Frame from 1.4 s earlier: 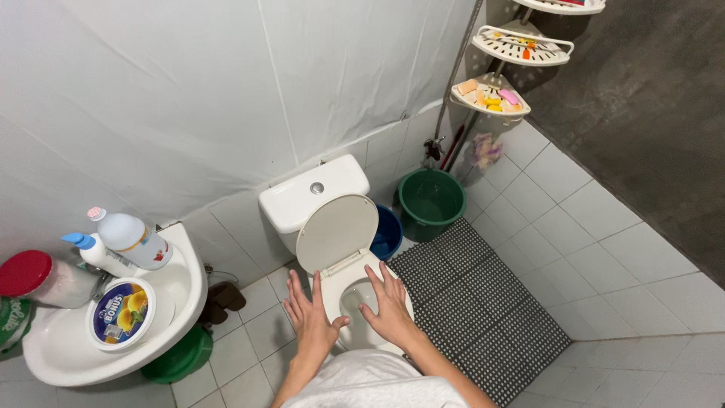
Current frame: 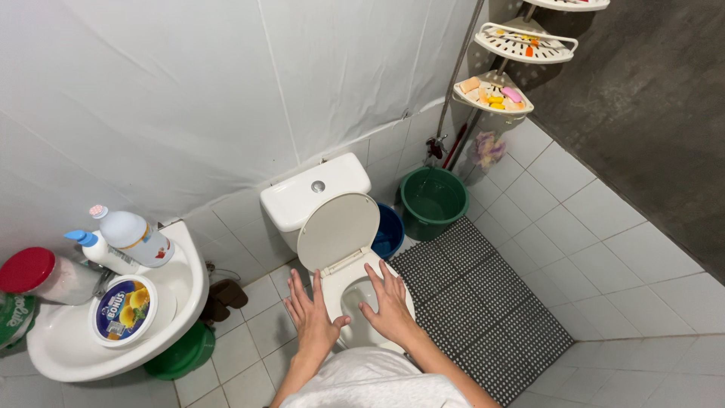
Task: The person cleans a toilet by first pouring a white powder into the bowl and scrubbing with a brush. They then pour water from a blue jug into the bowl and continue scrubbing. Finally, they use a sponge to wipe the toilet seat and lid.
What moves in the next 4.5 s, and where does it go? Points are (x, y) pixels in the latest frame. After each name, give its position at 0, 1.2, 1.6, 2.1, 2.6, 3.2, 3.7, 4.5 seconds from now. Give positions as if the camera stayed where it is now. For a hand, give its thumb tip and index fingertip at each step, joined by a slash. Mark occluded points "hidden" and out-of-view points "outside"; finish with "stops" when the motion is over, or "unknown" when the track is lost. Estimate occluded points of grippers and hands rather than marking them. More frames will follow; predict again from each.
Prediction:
small green plastic pail: hidden hidden hidden (117, 378) (142, 375) outside (284, 263) (311, 207)
yellow sponge: hidden hidden hidden (117, 377) (144, 377) outside (283, 273) (311, 215)
left hand: (351, 321)/(316, 269) outside outside outside outside outside (192, 359)/(189, 336) (193, 308)/(188, 288)
right hand: (360, 306)/(368, 264) outside/(221, 398) outside outside (160, 387)/(147, 385) outside (271, 302)/(272, 293) (204, 271)/(193, 267)

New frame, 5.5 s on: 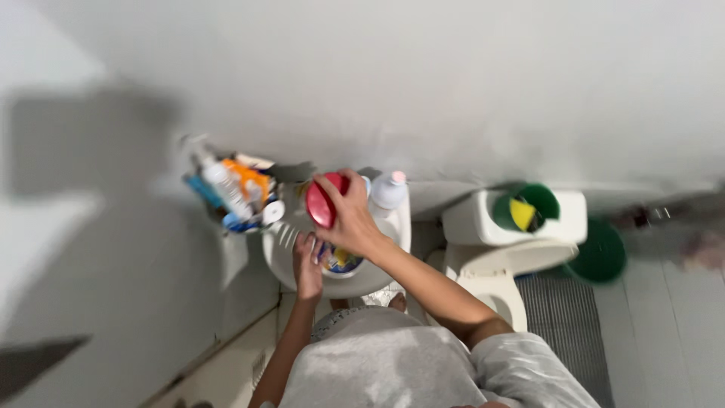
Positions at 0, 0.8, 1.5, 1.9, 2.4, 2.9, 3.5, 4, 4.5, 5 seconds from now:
clear jar of white powder: (328, 222) (509, 324) (612, 387) (618, 386) (565, 351) (579, 345) (578, 346) (580, 351) (584, 352) (576, 360)
red jar lid: (325, 199) (613, 375) outside outside outside outside outside outside outside outside
left hand: (302, 247)/(304, 232) (495, 293)/(508, 298) (622, 355)/(625, 353) (639, 355)/(626, 375) (611, 342)/(595, 360) (619, 332)/(597, 319) (614, 328)/(592, 317) (620, 336)/(598, 322) (619, 336)/(600, 325) (604, 334)/(596, 348)
right hand: (319, 231)/(319, 176) (596, 374)/(630, 355) outside outside outside outside outside outside outside outside

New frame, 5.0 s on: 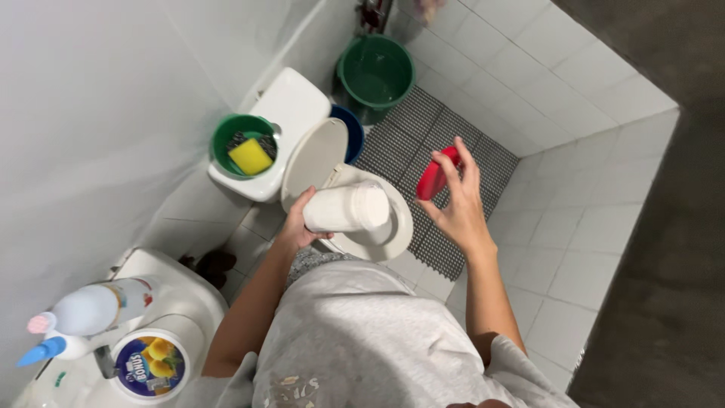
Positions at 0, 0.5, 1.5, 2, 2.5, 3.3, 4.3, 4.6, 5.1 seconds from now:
clear jar of white powder: (346, 210) (240, 213) (215, 208) (215, 204) (237, 194) (200, 284) (129, 373) (110, 368) (110, 370)
red jar lid: (437, 173) (386, 180) (325, 173) (323, 173) (273, 183) (191, 264) (30, 407) (63, 361) (14, 401)
left hand: (310, 187)/(331, 194) (188, 221)/(204, 210) (159, 224)/(163, 218) (154, 226)/(173, 215) (180, 209)/(217, 199) (142, 314)/(175, 293) (85, 401)/(119, 363) outside/(54, 404) (67, 401)/(98, 363)
right hand: (417, 203)/(436, 153) (369, 211)/(383, 156) (322, 210)/(320, 151) (320, 209)/(315, 150) (277, 217)/(268, 145) (165, 273)/(184, 239) outside/(5, 404) (34, 374)/(50, 335) (21, 400)/outside

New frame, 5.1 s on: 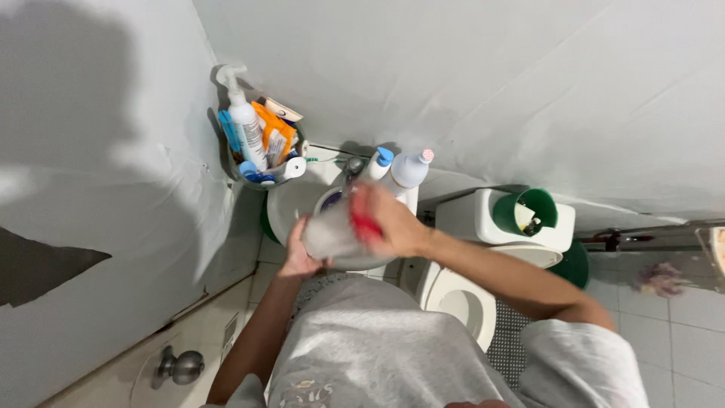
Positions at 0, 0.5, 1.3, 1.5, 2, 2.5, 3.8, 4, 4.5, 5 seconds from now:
small green plastic pail: (524, 213) (524, 213) (524, 213) (524, 213) (524, 213) (498, 246) (528, 224) stops
clear jar of white powder: (333, 233) (337, 228) (314, 187) (314, 193) (344, 213) (344, 213) hidden hidden hidden hidden
red jar lid: (364, 216) (381, 228) (318, 161) (324, 169) (358, 197) hidden hidden hidden hidden hidden
left hand: (306, 216)/(333, 219) (302, 238)/(298, 206) (316, 236)/(303, 221) (337, 246)/(334, 233) (453, 296)/(448, 277) (501, 261)/(480, 247) outside outside (659, 372)/(647, 362) (656, 332)/(649, 325)
right hand: (360, 219)/(357, 184) (369, 200)/(359, 216) (306, 187)/(317, 139) (305, 200)/(317, 153) (487, 327)/(500, 315) (540, 400)/(545, 387) outside outside (669, 391)/(659, 381) (675, 299)/(671, 296)

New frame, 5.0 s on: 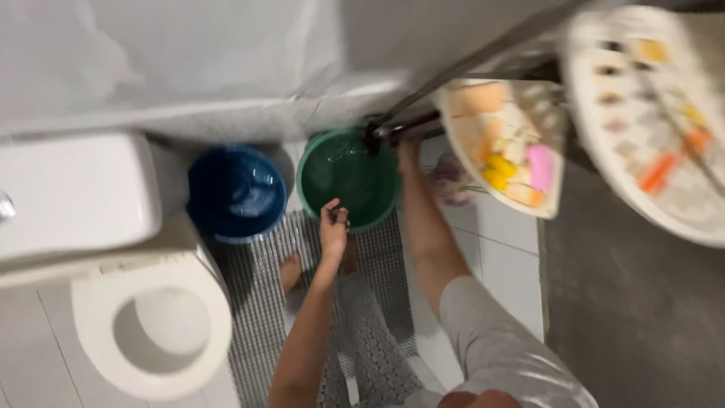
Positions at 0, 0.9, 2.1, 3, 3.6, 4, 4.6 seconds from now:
red toilet brush: (410, 125) (406, 148) (347, 264) (112, 321) (107, 341) (168, 306) (168, 306)
white toilet seat: (156, 326) (156, 326) (179, 283) (31, 201) (115, 283) stops
blue water dipper: (247, 195) (247, 195) hidden hidden hidden hidden (248, 215)
left hand: (345, 211)/(340, 202) (347, 220)/(344, 217) (191, 340)/(196, 339) (26, 180)/(29, 189) (173, 338)/(172, 331) (232, 316)/(231, 307) (274, 245)/(271, 238)
right hand: (403, 134)/(407, 128) (402, 140)/(405, 139) (378, 256)/(373, 259) (121, 318)/(131, 313) (147, 346)/(139, 343) (203, 305)/(191, 305) (265, 221)/(264, 212)

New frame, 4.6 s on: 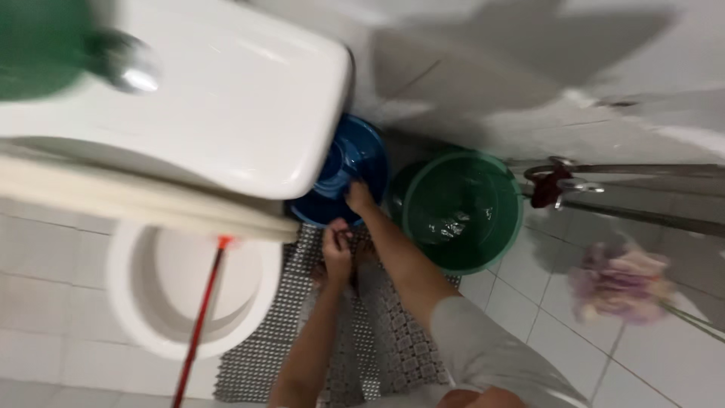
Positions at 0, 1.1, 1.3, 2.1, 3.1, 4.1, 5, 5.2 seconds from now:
blue water dipper: (334, 170) (475, 221) (513, 240) hidden hidden hidden hidden hidden
left hand: (344, 231)/(346, 219) (393, 300)/(397, 283) (402, 396)/(416, 376) unknown
right hand: (342, 187)/(346, 173) (466, 239)/(463, 247) (524, 277)/(497, 293) unknown

